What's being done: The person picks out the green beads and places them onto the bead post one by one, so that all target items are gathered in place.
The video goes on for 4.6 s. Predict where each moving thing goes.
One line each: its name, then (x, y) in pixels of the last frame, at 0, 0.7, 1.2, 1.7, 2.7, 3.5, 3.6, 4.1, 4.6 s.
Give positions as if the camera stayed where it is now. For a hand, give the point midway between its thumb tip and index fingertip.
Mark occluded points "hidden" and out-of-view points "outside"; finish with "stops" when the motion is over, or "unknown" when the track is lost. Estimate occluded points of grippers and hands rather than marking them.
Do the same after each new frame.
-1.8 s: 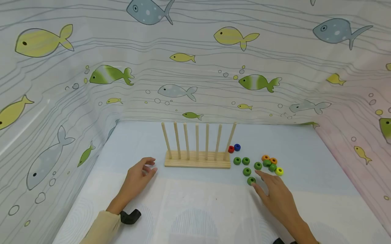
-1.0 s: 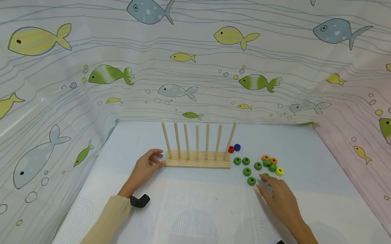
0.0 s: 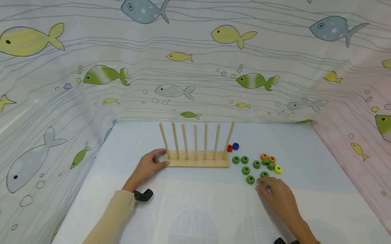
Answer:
green wooden bead: (265, 175) (265, 175) (264, 174) (264, 175) (256, 174) (243, 173) (241, 174) (233, 175) (225, 173)
right hand: (255, 185) (262, 180) (262, 176) (262, 177) (253, 175) (240, 175) (238, 176) (229, 177) (222, 175)

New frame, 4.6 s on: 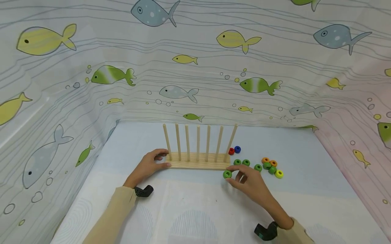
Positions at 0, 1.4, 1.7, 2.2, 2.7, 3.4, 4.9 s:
green wooden bead: (227, 175) (204, 169) (198, 165) (191, 161) (185, 156) (178, 147) (165, 124)
right hand: (224, 177) (199, 171) (194, 167) (186, 163) (180, 158) (174, 149) (159, 124)

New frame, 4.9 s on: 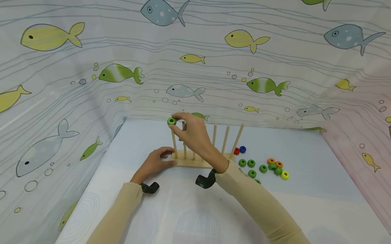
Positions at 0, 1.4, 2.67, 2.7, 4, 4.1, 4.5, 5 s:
green wooden bead: (172, 122) (176, 156) stops
right hand: (166, 122) (190, 145) (212, 165) (213, 166) (239, 179) (241, 179) (248, 181) (253, 184)

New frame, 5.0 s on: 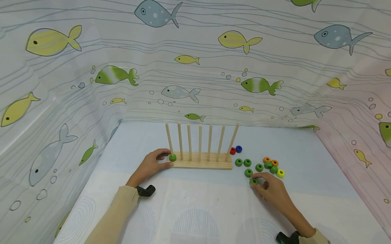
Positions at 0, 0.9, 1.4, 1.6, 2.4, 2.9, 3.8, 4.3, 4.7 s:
green wooden bead: (253, 182) (254, 180) (248, 178) (246, 177) (234, 175) (224, 173) (210, 175) (201, 172) (197, 170)
right hand: (249, 183) (250, 181) (245, 179) (242, 179) (230, 176) (220, 176) (206, 176) (197, 174) (192, 171)

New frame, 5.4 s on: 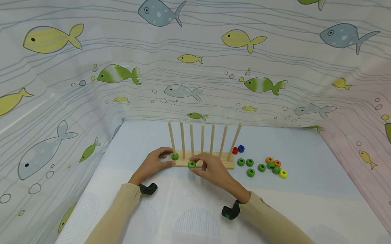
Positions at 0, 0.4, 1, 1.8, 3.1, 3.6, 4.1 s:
green wooden bead: (192, 165) (185, 161) (180, 153) (172, 136) (170, 123) (174, 154) (174, 154)
right hand: (187, 166) (181, 162) (174, 155) (167, 136) (164, 123) (168, 126) (175, 139)

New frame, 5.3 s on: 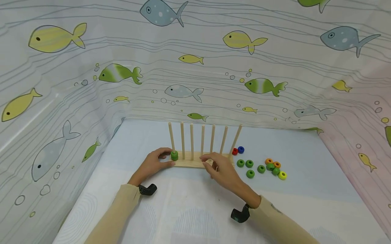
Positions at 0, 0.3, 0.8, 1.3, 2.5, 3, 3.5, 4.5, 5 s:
right hand: (198, 162) (205, 164) (217, 167) (226, 170) (246, 172) (248, 173) (247, 174) (247, 172) (243, 172)

